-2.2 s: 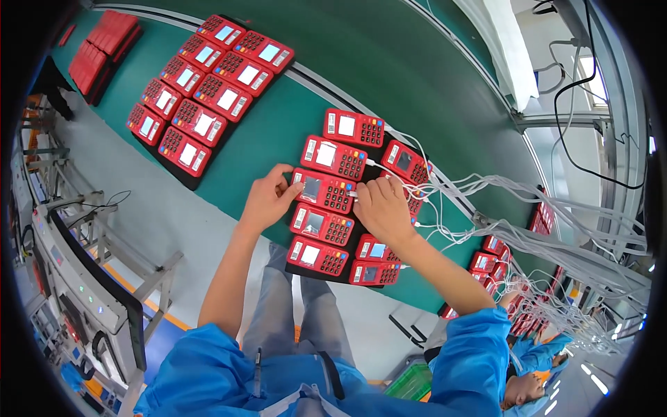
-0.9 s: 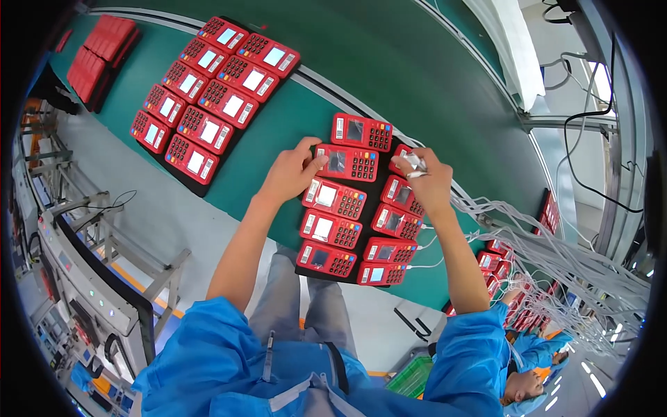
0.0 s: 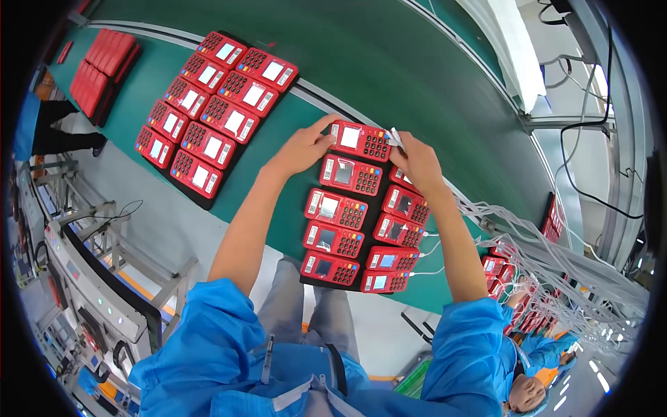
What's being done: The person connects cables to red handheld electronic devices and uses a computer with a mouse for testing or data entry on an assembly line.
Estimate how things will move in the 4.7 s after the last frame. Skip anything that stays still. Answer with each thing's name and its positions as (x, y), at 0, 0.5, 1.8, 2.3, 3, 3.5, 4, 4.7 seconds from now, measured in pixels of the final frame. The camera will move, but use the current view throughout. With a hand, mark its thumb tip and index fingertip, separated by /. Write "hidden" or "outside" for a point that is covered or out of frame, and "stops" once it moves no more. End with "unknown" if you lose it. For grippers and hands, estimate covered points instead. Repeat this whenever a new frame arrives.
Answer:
bundle of white cables: (397, 141) (363, 131) (368, 182) stops
bundle of white cables: (431, 244) (431, 244) (456, 240) (456, 241) (463, 243) (463, 241) (472, 240) (480, 236)
left hand: (333, 138)/(337, 120) (327, 139)/(330, 120) (391, 290)/(401, 254) (388, 292)/(402, 257) (383, 287)/(392, 244) (384, 288)/(388, 242) (395, 267)/(396, 216) (396, 268)/(394, 216)
right hand: (394, 150)/(400, 137) (345, 146)/(359, 113) (397, 275)/(402, 273) (399, 274)/(404, 273) (409, 256)/(414, 246) (409, 250)/(416, 248) (410, 229)/(415, 222) (420, 235)/(434, 222)

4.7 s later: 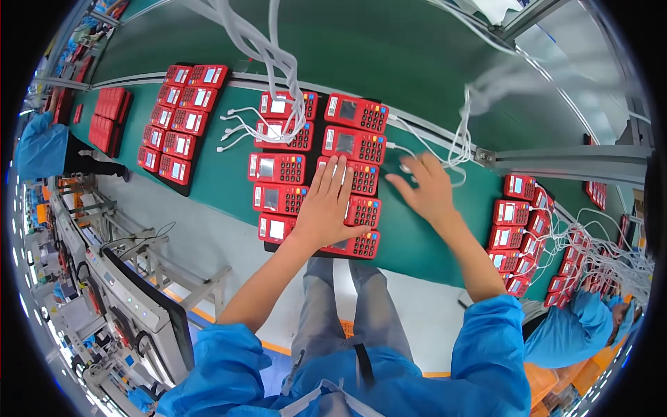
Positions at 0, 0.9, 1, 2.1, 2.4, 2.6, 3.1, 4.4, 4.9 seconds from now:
bundle of white cables: (448, 156) (455, 164) (459, 158) (439, 171) stops
left hand: (370, 227)/(348, 166) (373, 168)/(354, 121) (375, 168)/(355, 122) (269, 105)/(250, 87) (294, 104)/(271, 88) (301, 108)/(275, 89) (297, 121)/(271, 95) (286, 166)/(263, 124) (287, 191)/(257, 141)
right hand: (391, 183)/(406, 164) (397, 147)/(411, 141) (395, 152)/(410, 136) (363, 141)/(366, 117) (366, 133)/(371, 117) (371, 135)/(376, 117) (373, 149)/(392, 120) (372, 207)/(396, 182) (367, 211)/(397, 178)

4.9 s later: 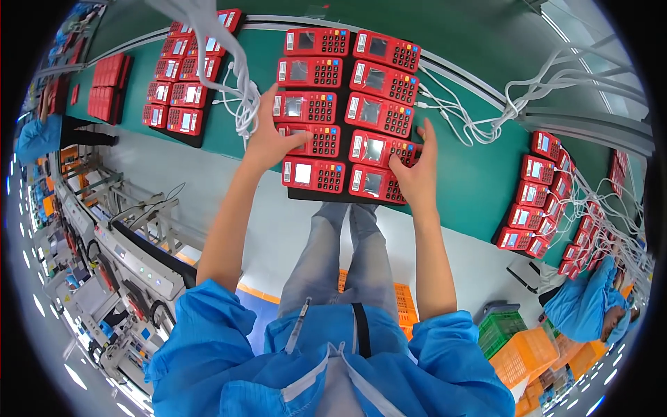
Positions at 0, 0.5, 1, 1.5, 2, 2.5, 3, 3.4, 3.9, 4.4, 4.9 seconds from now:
black tray of red terminals: (342, 113) (338, 115) (341, 114) (369, 102) (417, 81) outside stops
black tray of red terminals: (182, 72) (182, 72) (182, 72) (182, 72) (182, 72) (182, 72) (189, 76) (219, 79) (276, 103) (311, 107) (311, 107)
bundle of white cables: (244, 102) (244, 102) (244, 102) (244, 102) (244, 102) (244, 102) (244, 102) (244, 102) (244, 102) (313, 183) (268, 352)
red handheld terminal: (184, 121) (184, 121) (184, 121) (184, 121) (184, 121) (184, 121) (188, 122) (192, 130) (230, 76) (266, 62) (266, 62)
red handheld terminal: (189, 95) (189, 95) (189, 95) (189, 95) (189, 95) (189, 95) (197, 97) (211, 111) (241, 96) (273, 89) (273, 89)
red handheld terminal: (198, 69) (198, 69) (198, 69) (198, 69) (198, 69) (198, 69) (212, 71) (235, 92) (255, 124) (277, 121) (277, 121)
red handheld terminal: (208, 45) (208, 45) (208, 45) (208, 45) (208, 45) (208, 45) (222, 47) (256, 73) (265, 149) (284, 152) (284, 152)
red handheld terminal: (222, 22) (222, 22) (222, 22) (222, 22) (222, 22) (222, 22) (229, 23) (275, 52) (275, 176) (291, 184) (291, 184)
left hand: (310, 134)/(276, 84) (309, 145)/(273, 93) (316, 177)/(280, 126) (331, 128)/(308, 102) (331, 146)/(325, 118) (233, 162)/(228, 150) (192, 144)/(189, 140) (190, 129)/(193, 122) (254, 55)/(259, 43) (299, 190)/(325, 208) (136, 122)/(167, 217)
right hand: (395, 156)/(426, 123) (393, 188)/(419, 155) (393, 192)/(420, 159) (382, 202)/(419, 168) (399, 137)/(445, 132) (377, 7)/(411, 21) (247, 19)/(261, 13) (298, 48)/(319, 49) (298, 170)/(307, 182) (368, 130)/(394, 99) (276, 313)/(288, 324)

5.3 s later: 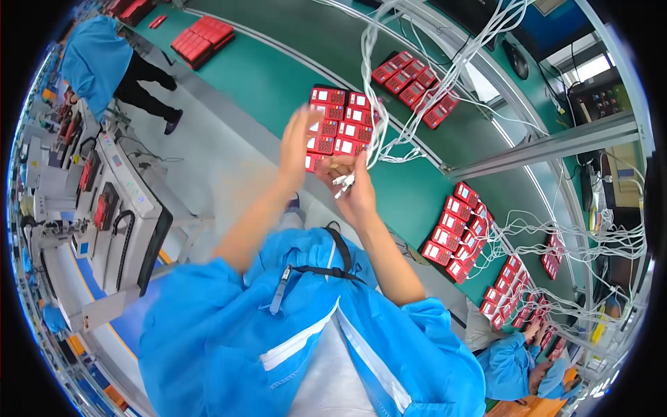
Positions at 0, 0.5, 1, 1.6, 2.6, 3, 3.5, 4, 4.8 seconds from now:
bundle of white cables: (360, 172) (320, 172) (375, 127) (372, 104) (370, 102) (364, 136) (376, 113) (367, 112) (368, 113)
red handheld terminal: (327, 97) (327, 97) (329, 95) (328, 95) (326, 89) (326, 87) (327, 81) stops
left hand: (307, 108)/(325, 107) (262, 139)/(280, 125) (315, 102)/(317, 91) (314, 104)/(317, 99) (316, 106)/(322, 99) (318, 105)/(320, 99) (317, 120)/(307, 121) stops
right hand: (360, 155)/(330, 165) (284, 157)/(274, 154) (356, 117)/(359, 121) (353, 97)/(354, 100) (350, 93)/(349, 99) (358, 141)/(351, 146) (359, 115)/(357, 120) (354, 108)/(351, 110) (352, 109)/(352, 111)

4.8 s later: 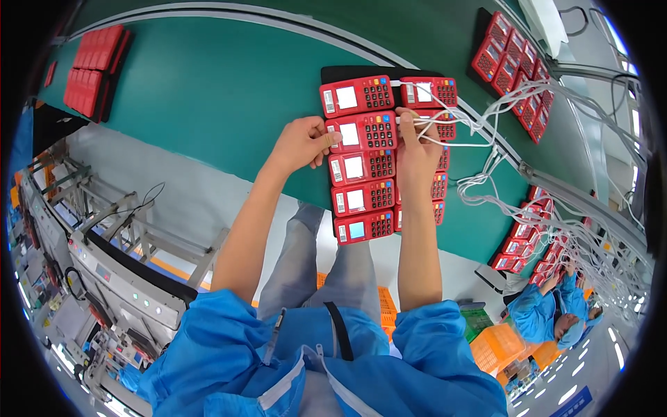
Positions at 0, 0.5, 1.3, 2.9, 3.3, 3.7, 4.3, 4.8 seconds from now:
bundle of white cables: (436, 121) (434, 147) (427, 145) (434, 134) (434, 134) (427, 134) (426, 134) (438, 130)
red handheld terminal: (361, 132) (360, 130) (353, 113) stops
red handheld terminal: (362, 166) (362, 166) (359, 168) (357, 147) stops
red handheld terminal: (364, 197) (364, 197) (364, 197) (363, 198) (359, 182) stops
left hand: (338, 136)/(323, 143) (338, 132)/(314, 133) (334, 166)/(317, 176) (346, 202)/(322, 198) (337, 187)/(319, 186) stops
right hand: (407, 117)/(402, 116) (417, 172)/(409, 171) (405, 152)/(399, 155) (416, 163)/(410, 176) (399, 158)/(397, 164) (398, 152)/(392, 166) (396, 157)/(392, 169) (426, 166)/(423, 175)

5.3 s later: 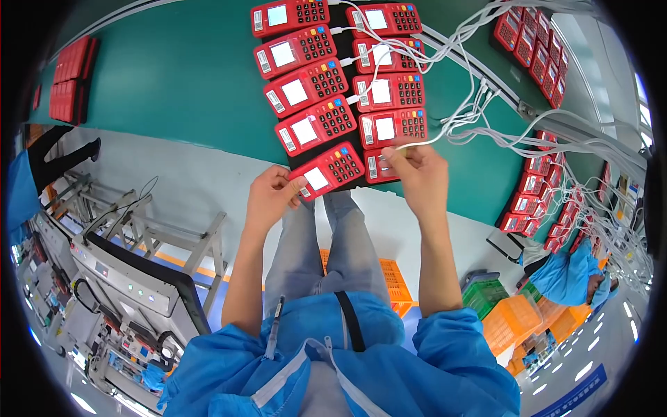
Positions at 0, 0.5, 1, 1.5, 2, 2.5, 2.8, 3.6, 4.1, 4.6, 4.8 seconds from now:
bundle of white cables: (466, 117) (466, 117) (466, 117) (466, 117) (493, 165) (508, 222) (489, 202) (491, 176) (478, 195) (480, 197) (490, 183)
red handheld terminal: (326, 172) (325, 177) (323, 170) (320, 149) (328, 162) stops
left hand: (306, 179)/(294, 182) (301, 178)/(295, 180) (301, 172)/(295, 177) (298, 152)/(283, 157) (595, 183)/(558, 181) unknown
right hand: (387, 150)/(385, 141) (358, 150)/(357, 150) (361, 142)/(363, 143) (482, 159)/(505, 149) (488, 201)/(472, 208) (488, 262)/(467, 271) (529, 227)/(516, 214) (519, 206)/(480, 186) (545, 219)/(503, 187) (494, 206)/(464, 167) (471, 188)/(442, 168)

